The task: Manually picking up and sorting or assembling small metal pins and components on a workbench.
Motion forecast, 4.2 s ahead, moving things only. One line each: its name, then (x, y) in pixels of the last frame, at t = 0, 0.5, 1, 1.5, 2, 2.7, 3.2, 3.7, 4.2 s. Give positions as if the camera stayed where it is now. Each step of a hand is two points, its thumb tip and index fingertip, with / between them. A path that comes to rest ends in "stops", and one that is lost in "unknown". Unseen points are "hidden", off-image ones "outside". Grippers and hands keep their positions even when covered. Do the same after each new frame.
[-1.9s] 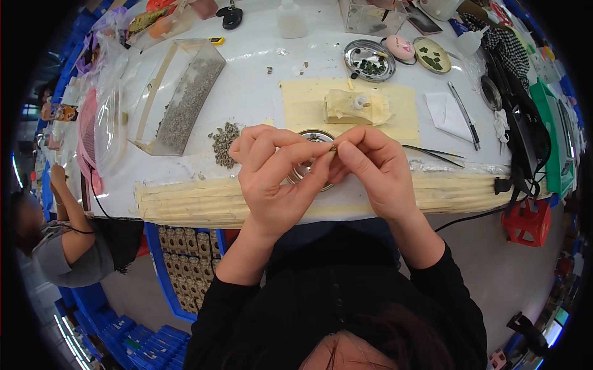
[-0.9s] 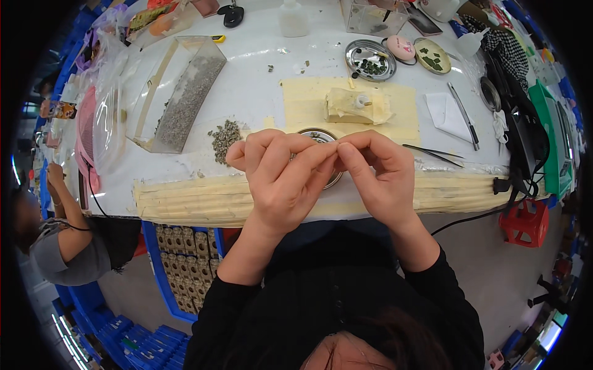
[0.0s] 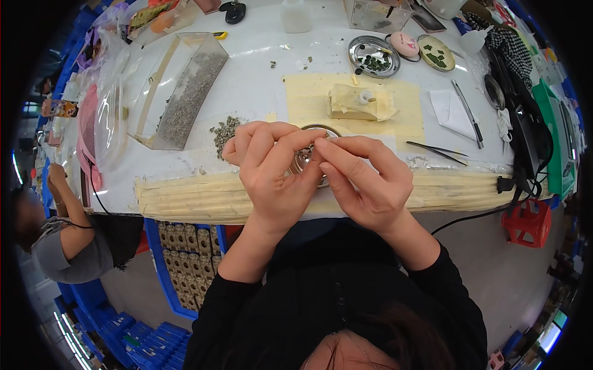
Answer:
small metal component: (314, 144) (332, 144) (343, 146) (337, 142) (337, 141) (342, 146) (343, 149) (342, 152) (331, 147)
left hand: (322, 148)/(319, 136) (325, 152)/(324, 142) (330, 155)/(334, 147) (328, 152)/(327, 141) (323, 150)/(325, 141) (328, 152)/(333, 142) (331, 154)/(334, 145) (329, 157)/(333, 147) (321, 151)/(324, 140)
right hand: (324, 160)/(324, 137) (336, 149)/(339, 137) (348, 146)/(340, 148) (347, 145)/(336, 144) (338, 148)/(341, 138) (346, 146)/(342, 145) (350, 148)/(340, 148) (348, 147)/(335, 148) (337, 150)/(341, 139)

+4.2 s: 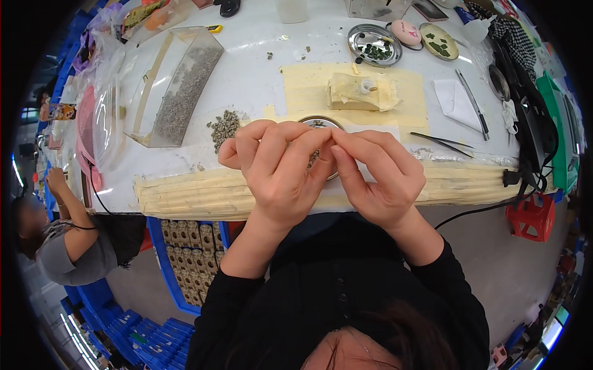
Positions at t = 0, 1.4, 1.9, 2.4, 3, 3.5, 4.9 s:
small metal component: (332, 140) (344, 140) (344, 139) (345, 145) (337, 133) (333, 136) (330, 132)
left hand: (321, 144)/(324, 132) (332, 147)/(333, 138) (330, 147)/(333, 136) (332, 148)/(334, 141) (327, 143)/(325, 135) (327, 144)/(324, 136) (321, 139)/(318, 132)
right hand: (338, 142)/(342, 131) (349, 142)/(341, 137) (345, 139)/(346, 134) (351, 140)/(342, 141) (341, 144)/(340, 124) (339, 148)/(330, 127) (352, 146)/(332, 126)

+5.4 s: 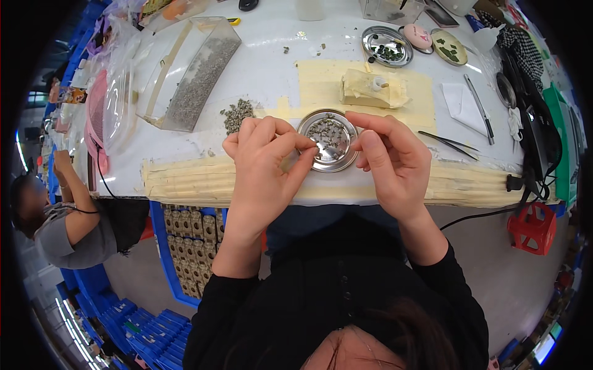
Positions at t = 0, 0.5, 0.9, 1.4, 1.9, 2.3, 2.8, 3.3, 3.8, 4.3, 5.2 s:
small metal component: (317, 148) (236, 115) hidden hidden hidden hidden hidden hidden hidden hidden hidden
left hand: (308, 154)/(308, 148) (233, 119)/(229, 116) (251, 102)/(246, 102) (249, 108)/(245, 107) (333, 132)/(340, 109) (341, 137)/(336, 101) (337, 146)/(345, 135) (339, 144)/(339, 137) (345, 145)/(342, 136) (337, 139)/(336, 126) (342, 148)/(340, 133)
right hand: (360, 136)/(348, 121) (368, 134)/(354, 117) (367, 134)/(355, 119) (366, 135)/(354, 121) (354, 141)/(356, 122) (354, 137)/(352, 122) (349, 150)/(345, 130) (352, 145)/(354, 131) (352, 143)/(354, 131) (351, 143)/(349, 128) (354, 140)/(356, 128)

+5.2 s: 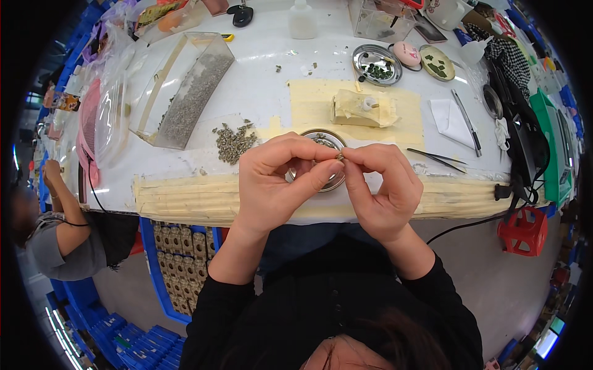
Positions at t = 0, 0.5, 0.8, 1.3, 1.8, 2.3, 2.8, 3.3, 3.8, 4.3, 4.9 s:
small metal component: (340, 157) (337, 151) (335, 147) (338, 149) (339, 149) (338, 149) (339, 150) (336, 149) (337, 151) (330, 148) (321, 146)
glue needle with tan handle: (374, 105) (374, 105) (374, 105) (388, 130) (376, 134) (373, 133) (383, 127) (381, 96) stops
left hand: (333, 168)/(331, 153) (327, 157)/(326, 147) (325, 153)/(323, 143) (327, 154)/(327, 145) (329, 154)/(329, 146) (329, 154)/(329, 146) (328, 154)/(327, 147) (326, 155)/(324, 145) (327, 155)/(327, 147) (321, 154)/(319, 145) (320, 151)/(318, 141)
right hand: (345, 160)/(347, 149) (365, 149)/(370, 135) (384, 111)/(389, 100) (387, 129)/(391, 122) (377, 130)/(378, 127) (373, 130)/(375, 127) (388, 123)/(386, 120) (389, 96)/(391, 90) (342, 150)/(335, 154) (338, 164)/(337, 140) (328, 177)/(326, 147)

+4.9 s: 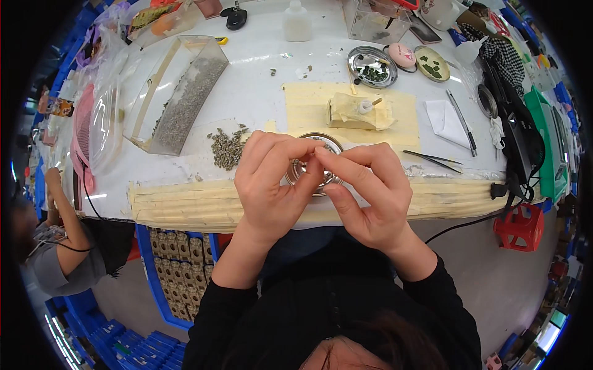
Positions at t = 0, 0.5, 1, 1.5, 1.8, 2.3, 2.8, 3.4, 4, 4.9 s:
small metal component: (318, 151) (325, 149) (336, 154) (323, 155) (329, 155) (322, 153) (331, 149) (326, 150) stops
left hand: (316, 155)/(315, 145) (315, 154)/(314, 146) (325, 160)/(327, 150) (319, 157)/(317, 149) (320, 160)/(318, 152) (318, 158)/(317, 149) (319, 157)/(319, 150) (314, 155)/(313, 148) stops
right hand: (325, 182)/(323, 152) (359, 159)/(321, 144) (359, 143)/(320, 154) (332, 176)/(331, 155) (340, 169)/(325, 154) (328, 179)/(326, 154) (365, 151)/(327, 145) (334, 180)/(319, 150) (323, 181)/(328, 139) (327, 171)/(328, 144)

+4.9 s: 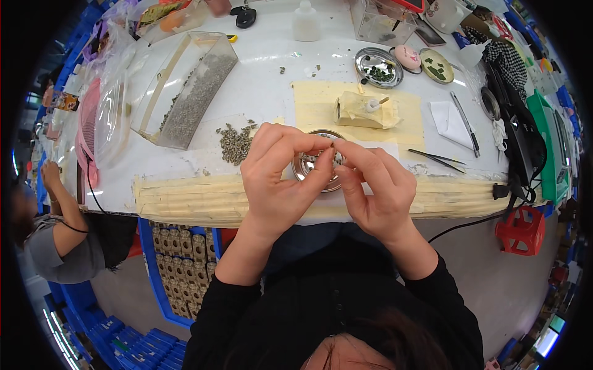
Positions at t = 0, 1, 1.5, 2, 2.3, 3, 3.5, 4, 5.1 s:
small metal component: (332, 145) (333, 146) (325, 147) (333, 145) (331, 143) (333, 145) (329, 146) (335, 143) (347, 163)
left hand: (321, 152)/(322, 144) (321, 151)/(321, 143) (320, 150)/(320, 141) (324, 152)/(323, 142) (322, 150)/(322, 141) (324, 153)/(321, 145) (323, 151)/(323, 142) (324, 152)/(323, 142) (333, 165)/(337, 154)
right hand: (335, 167)/(337, 141) (344, 171)/(331, 148) (329, 185)/(331, 146) (363, 162)/(330, 142) (366, 164)/(337, 136) (348, 169)/(330, 146) (341, 176)/(335, 144) (356, 166)/(337, 140) (353, 156)/(347, 160)

